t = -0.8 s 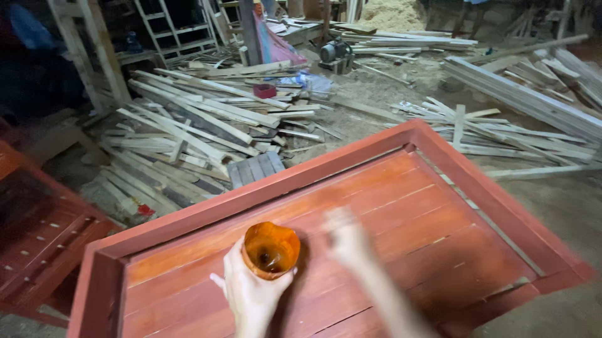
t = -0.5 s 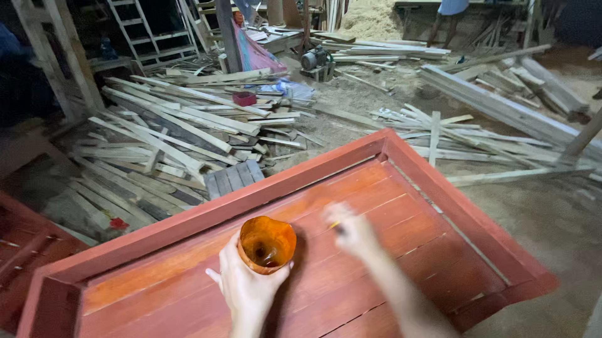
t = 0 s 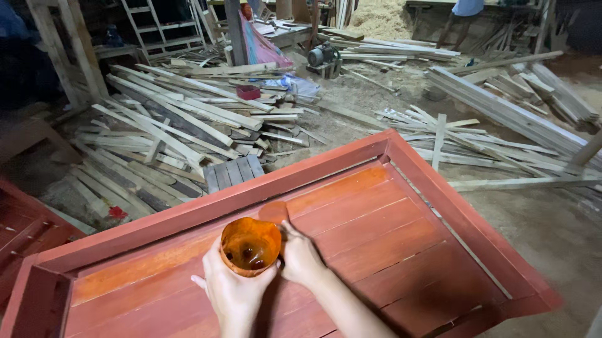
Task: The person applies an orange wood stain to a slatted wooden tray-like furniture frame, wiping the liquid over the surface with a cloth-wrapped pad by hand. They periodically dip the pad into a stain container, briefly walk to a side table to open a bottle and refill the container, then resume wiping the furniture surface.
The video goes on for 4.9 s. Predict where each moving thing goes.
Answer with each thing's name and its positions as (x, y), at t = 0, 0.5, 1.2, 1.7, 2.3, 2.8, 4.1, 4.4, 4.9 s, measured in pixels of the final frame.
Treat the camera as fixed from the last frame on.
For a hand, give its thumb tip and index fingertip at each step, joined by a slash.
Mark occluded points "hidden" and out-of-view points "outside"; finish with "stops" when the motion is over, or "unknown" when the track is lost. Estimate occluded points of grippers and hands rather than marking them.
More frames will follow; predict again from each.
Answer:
orange-stained cut plastic cup: (251, 247) (252, 258) (183, 286) (68, 327) (89, 317) (236, 262) (213, 272) (145, 294) (84, 314)
paintbrush with black and yellow handle: (278, 222) (354, 194) (325, 193) (139, 261) (165, 252) (341, 196) (281, 240) (210, 269) (174, 271)
left hand: (277, 263)/(227, 236) (278, 275)/(228, 243) (216, 299)/(157, 275) (115, 334)/(21, 324) (129, 327)/(46, 308) (263, 281)/(212, 244) (239, 292)/(185, 254) (179, 311)/(111, 283) (123, 329)/(44, 308)
right hand: (284, 255)/(276, 228) (350, 205)/(345, 199) (321, 203)/(318, 201) (133, 296)/(122, 280) (174, 265)/(161, 256) (350, 208)/(340, 205) (282, 259)/(275, 252) (207, 292)/(200, 272) (173, 279)/(172, 278)

